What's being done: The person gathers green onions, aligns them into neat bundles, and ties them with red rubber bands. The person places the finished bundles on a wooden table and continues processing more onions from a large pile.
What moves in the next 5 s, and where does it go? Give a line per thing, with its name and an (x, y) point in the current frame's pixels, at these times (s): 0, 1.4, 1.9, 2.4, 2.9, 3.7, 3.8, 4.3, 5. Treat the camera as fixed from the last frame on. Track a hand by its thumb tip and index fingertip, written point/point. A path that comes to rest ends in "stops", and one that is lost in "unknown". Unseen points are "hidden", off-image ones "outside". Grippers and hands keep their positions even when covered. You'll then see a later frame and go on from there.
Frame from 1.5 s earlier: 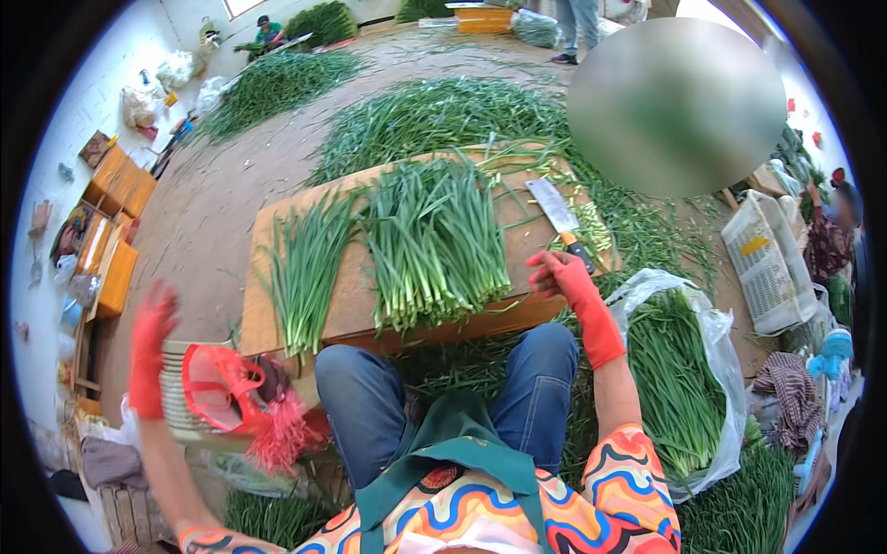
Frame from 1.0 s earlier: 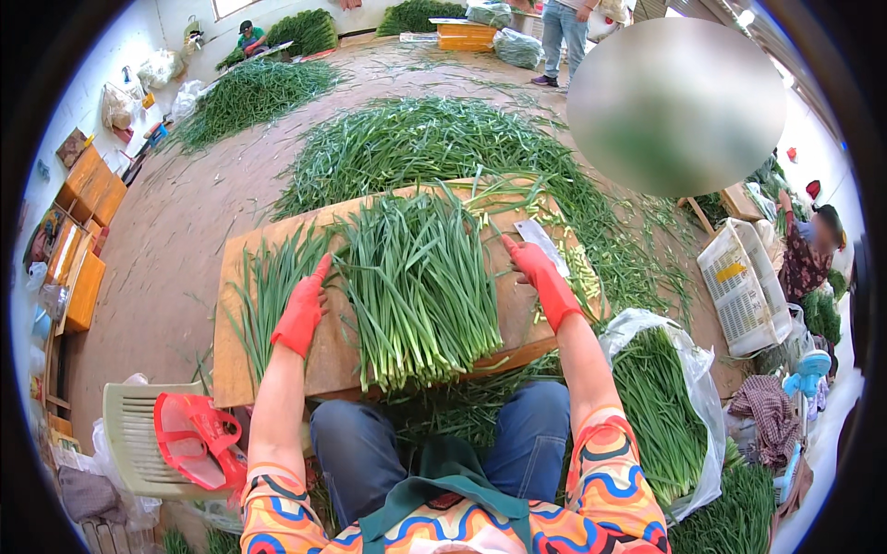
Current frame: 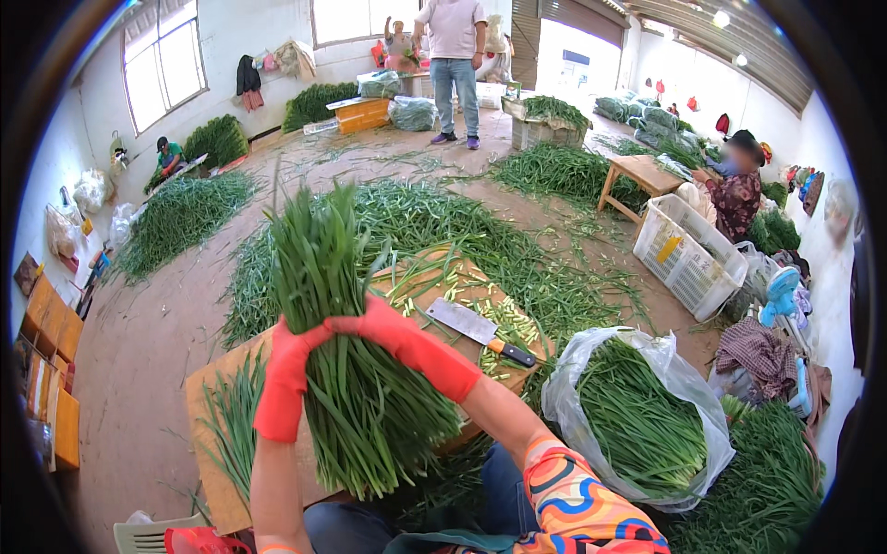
large bunch of green onions: (349, 357) (370, 344) (359, 345) (380, 390) (414, 548) outside outside outside (304, 552)
left hand: (329, 323)/(315, 301) (365, 336)/(344, 305) (335, 325)/(317, 297) (352, 386)/(318, 314) (347, 509)/(331, 457) outside/(278, 547) outside outside (197, 537)/(200, 523)
right hand: (329, 324)/(330, 300) (334, 336)/(339, 296) (323, 323)/(329, 289) (337, 367)/(338, 334) outside/(316, 520) (413, 487)/(397, 464) (438, 472)/(431, 455) (365, 485)/(314, 473) (451, 509)/(455, 505)

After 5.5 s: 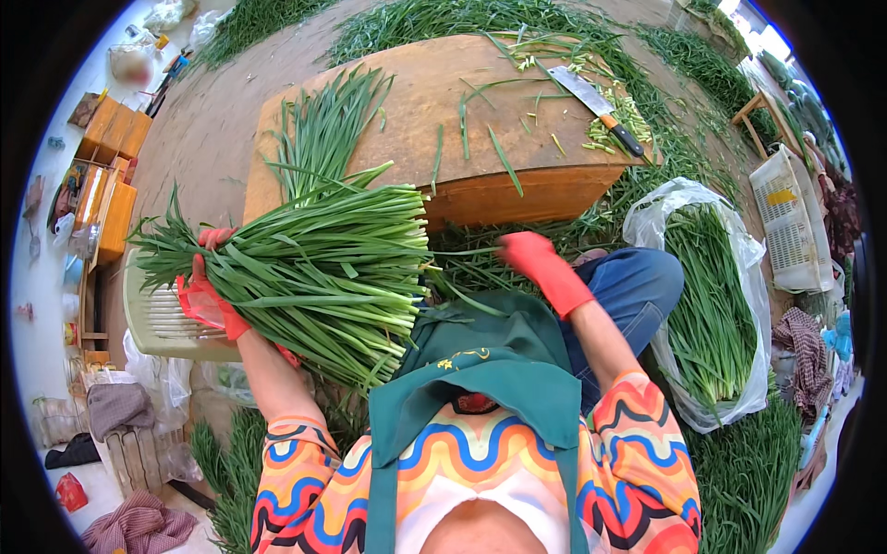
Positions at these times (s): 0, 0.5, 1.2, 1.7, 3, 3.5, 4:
large bunch of green onions: (308, 271) (307, 274) (315, 254) (318, 259) (311, 197) (337, 219) (340, 232)
left hand: (201, 260)/(203, 245) (193, 254)/(200, 239) (221, 257)/(242, 243) (220, 256)/(242, 239) (227, 199)/(240, 196) (247, 199)/(264, 195) (232, 218)/(249, 207)
right hand: (481, 256)/(484, 257) (505, 243)/(510, 217) (478, 265)/(482, 228) (411, 261)/(410, 267) (388, 231)/(348, 213) (437, 315)/(423, 310) (537, 327)/(529, 310)

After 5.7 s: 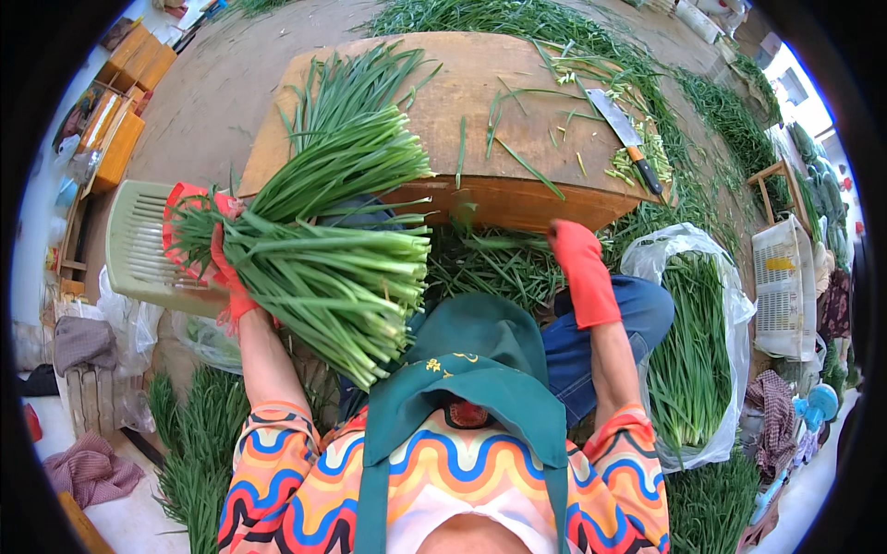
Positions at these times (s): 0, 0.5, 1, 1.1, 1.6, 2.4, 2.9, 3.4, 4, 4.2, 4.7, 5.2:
large bunch of green onions: (319, 242) (320, 240) (323, 243) (327, 245) (317, 261) (309, 263) (319, 267) (321, 272) (320, 266) (313, 271) stops
left hand: (220, 233)/(236, 216) (200, 221)/(210, 205) (205, 226)/(212, 211) (201, 222)/(207, 209) (196, 229)/(202, 214) (199, 219)/(211, 211) (191, 228)/(206, 215) (198, 208)/(203, 220) (201, 199)/(208, 212) (191, 219)/(202, 217) (195, 209)/(200, 224) (186, 226)/(199, 225)
right hand: (548, 237)/(554, 229) (444, 205)/(445, 193) (515, 219)/(522, 191) (459, 213)/(457, 175) (468, 221)/(470, 229) (397, 231)/(404, 219) (502, 219)/(507, 207) (486, 224)/(493, 218) (424, 220)/(419, 219) (442, 223)/(436, 222) (448, 228)/(447, 238) (470, 233)/(471, 240)

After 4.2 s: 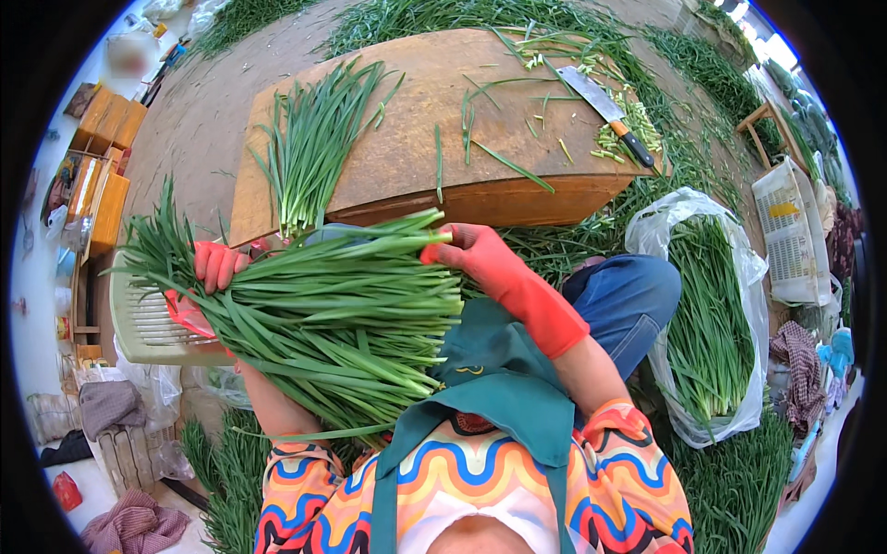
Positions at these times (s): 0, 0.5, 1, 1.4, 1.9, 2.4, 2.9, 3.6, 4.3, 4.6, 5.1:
large bunch of green onions: (319, 310) (318, 310) (315, 309) (323, 309) (319, 291) (318, 270) (335, 255) (338, 272) (334, 269) (328, 273) (325, 278)
left hand: (189, 281)/(200, 276) (192, 270)/(200, 283) (187, 289)/(199, 284) (182, 272)/(201, 268) (192, 252)/(209, 253) (218, 244)/(235, 224) (232, 267)/(242, 237) (239, 281)/(245, 261) (240, 270)/(248, 249) (232, 277)/(241, 254) (238, 283)/(235, 266)
right hand: (438, 243)/(432, 242) (447, 243)/(448, 253) (471, 243)/(474, 249) (423, 230)/(423, 229) (469, 199)/(467, 185) (437, 241)/(441, 273) (485, 243)/(480, 236) (425, 235)/(425, 240) (491, 220)/(489, 225) (419, 225)/(418, 216) (417, 272)/(402, 221)

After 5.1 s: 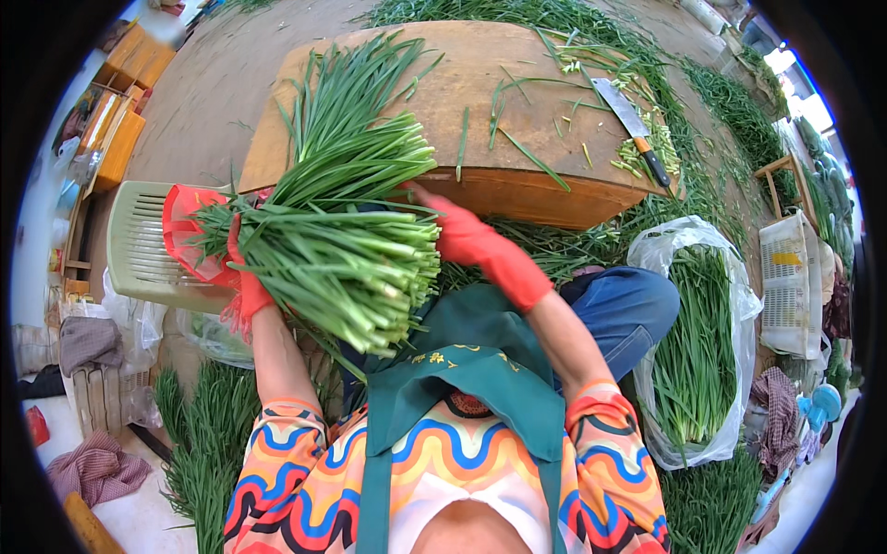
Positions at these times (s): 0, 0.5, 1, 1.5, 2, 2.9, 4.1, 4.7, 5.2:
large bunch of green onions: (327, 238) (330, 220) (333, 216) (329, 228) (328, 256) (322, 253) (323, 261) stops
left hand: (239, 230)/(240, 212) (242, 225)/(248, 209) (237, 216)/(251, 204) (221, 235)/(235, 211) (214, 244)/(224, 229) (217, 236)/(227, 231) (202, 251)/(212, 246) (203, 252)/(214, 246) (199, 249)/(210, 238)
right hand: (422, 244)/(416, 192) (443, 224)/(444, 214) (451, 257)/(455, 258) (448, 210)/(463, 157) (436, 245)/(426, 240) (407, 208)/(408, 189) (423, 192)/(429, 192) (449, 131)/(443, 131) (403, 181)/(400, 178)

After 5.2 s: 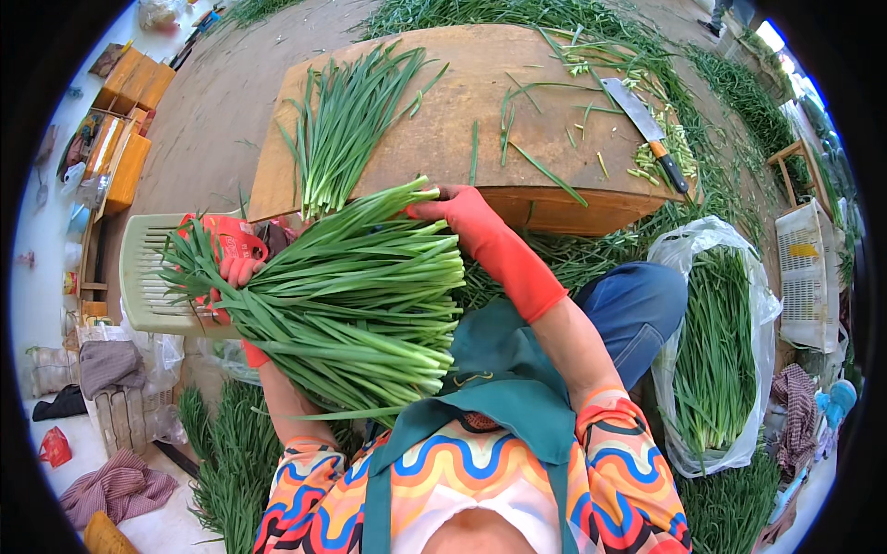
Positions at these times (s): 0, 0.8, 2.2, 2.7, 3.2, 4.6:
large bunch of green onions: (340, 294) (335, 291) (340, 287) (322, 281) (434, 117) (520, 103)
left hand: (212, 290)/(222, 278) (221, 285)/(235, 267) (228, 290)/(241, 280) (200, 259)/(225, 246) (436, 6)/(433, 19) (484, 181)/(496, 196)
right hand: (413, 209)/(410, 204) (429, 232)/(425, 219) (488, 145)/(485, 147) (474, 175)/(468, 168) (561, 146)/(530, 150) (503, 196)/(520, 203)

